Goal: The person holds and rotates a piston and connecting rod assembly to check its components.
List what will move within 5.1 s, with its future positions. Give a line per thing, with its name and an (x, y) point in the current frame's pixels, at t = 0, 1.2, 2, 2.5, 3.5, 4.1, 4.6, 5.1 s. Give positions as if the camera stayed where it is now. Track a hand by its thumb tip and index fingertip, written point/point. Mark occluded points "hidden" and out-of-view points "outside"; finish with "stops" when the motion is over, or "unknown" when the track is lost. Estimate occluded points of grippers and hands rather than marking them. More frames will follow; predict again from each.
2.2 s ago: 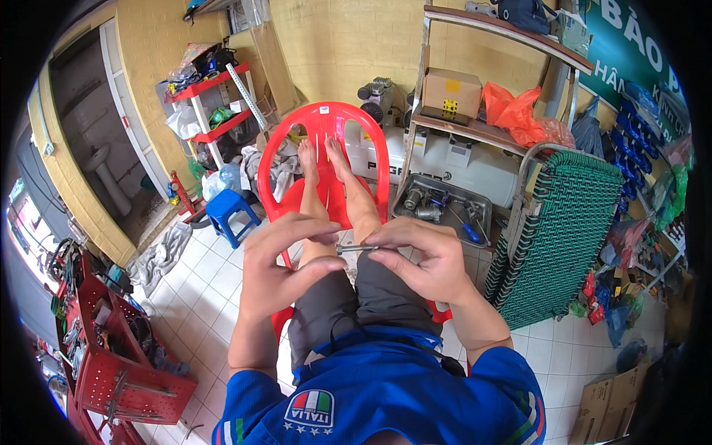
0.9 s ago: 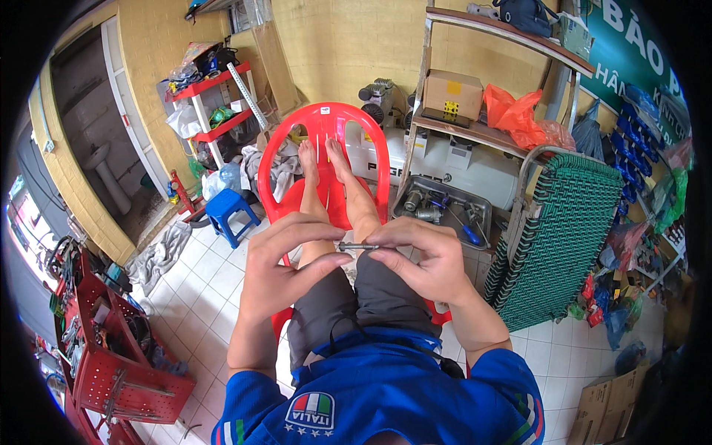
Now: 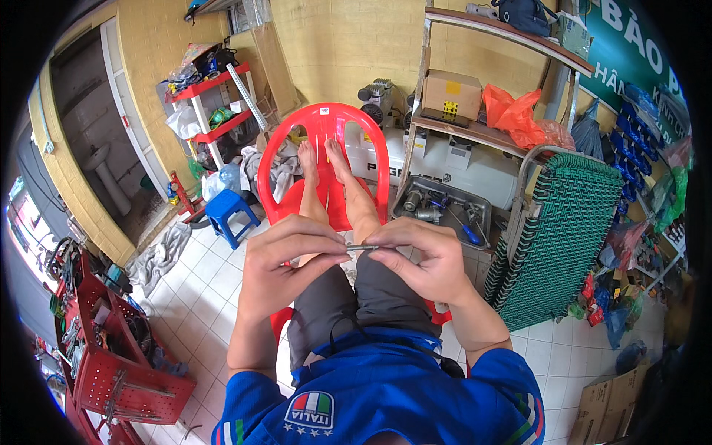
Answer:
left hand: (342, 260)/(340, 245) (341, 260)/(336, 239) (342, 262)/(339, 236) (343, 265)/(338, 237) (354, 262)/(346, 237) (344, 270)/(341, 239) (353, 265)/(347, 236) (359, 261)/(353, 235)

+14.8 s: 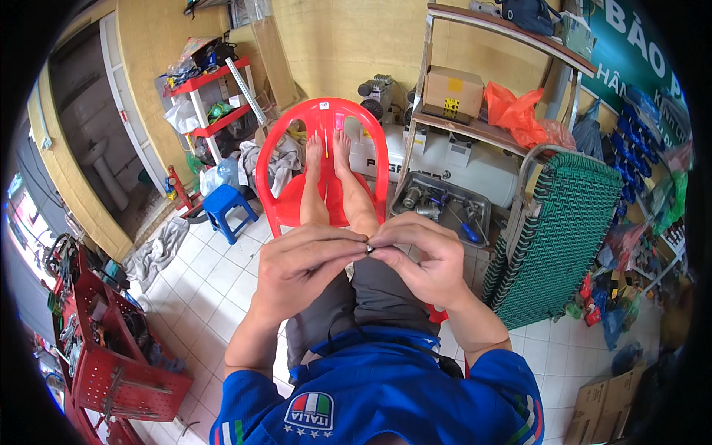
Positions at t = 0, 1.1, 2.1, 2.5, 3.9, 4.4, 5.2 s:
long steel bolt with nut: (368, 249) (354, 242) (369, 193) hidden (359, 217) (354, 208) (339, 179)
metal piston and connecting rod assembly: (471, 211) (471, 211) (471, 211) (471, 211) (480, 207) (444, 172) (384, 163)
left hand: (358, 258)/(362, 243) (341, 248)/(344, 230) (376, 187)/(375, 183) (362, 205)/(361, 204) (367, 216)/(364, 212) (371, 204)/(367, 202) (339, 196)/(330, 178)
right hand: (375, 253)/(375, 239) (366, 250)/(367, 232) (462, 182)/(465, 180) (461, 227)/(464, 226) (479, 219)/(492, 212) (441, 191)/(460, 171) (389, 188)/(405, 148)

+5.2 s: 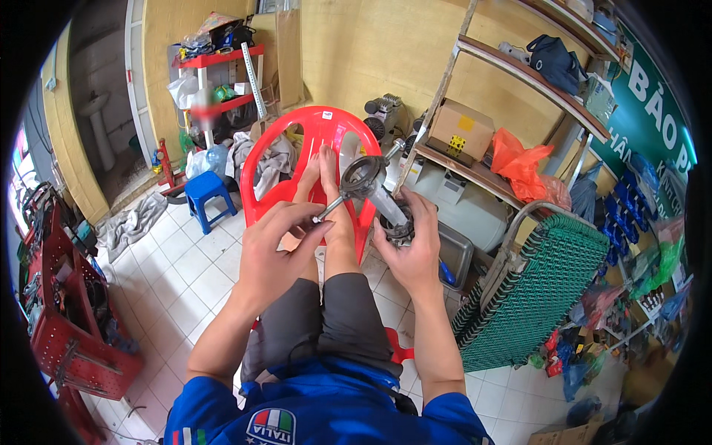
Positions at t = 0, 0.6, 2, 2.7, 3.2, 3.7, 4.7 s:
long steel bolt with nut: (329, 209) (334, 225) (313, 234) (308, 245) (308, 242) (310, 232) (310, 238)
metal piston and connecting rod assembly: (379, 198) (392, 212) (375, 224) (366, 231) (365, 230) (364, 222) (372, 221)
left hand: (326, 227)/(320, 206) (317, 238)/(323, 237) (300, 225)/(316, 246) (293, 232)/(318, 254) (305, 245)/(311, 227) (310, 251)/(301, 224) (313, 253)/(309, 226)
right hand: (379, 225)/(406, 188) (379, 237)/(417, 200) (368, 241)/(408, 207) (362, 251)/(403, 213) (359, 251)/(402, 214) (359, 244)/(399, 209) (369, 247)/(405, 208)

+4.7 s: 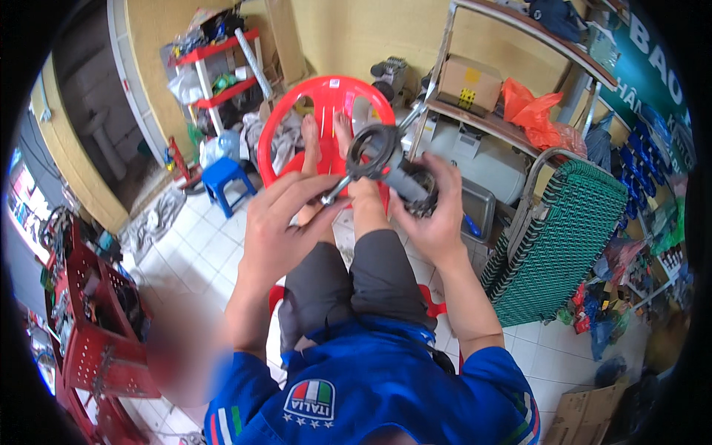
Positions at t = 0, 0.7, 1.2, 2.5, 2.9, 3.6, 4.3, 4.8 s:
long steel bolt with nut: (336, 190) (354, 189) (357, 186) (355, 181) (357, 186) (362, 182) (374, 186) (368, 188)
metal piston and connecting rod assembly: (394, 170) (430, 159) (423, 164) (418, 164) (419, 165) (422, 166) (440, 162) (430, 164)
left hand: (341, 205)/(334, 178) (362, 202)/(342, 181) (350, 204)/(352, 199) (350, 202)/(342, 182) (337, 184)/(362, 212) (356, 203)/(346, 183) (371, 205)/(358, 185) (365, 204)/(351, 183)
right hand: (394, 197)/(426, 153) (410, 184)/(449, 146) (405, 188)/(441, 148) (405, 188)/(446, 149) (407, 189)/(447, 147) (406, 189)/(448, 149) (414, 186)/(458, 150) (410, 188)/(451, 150)

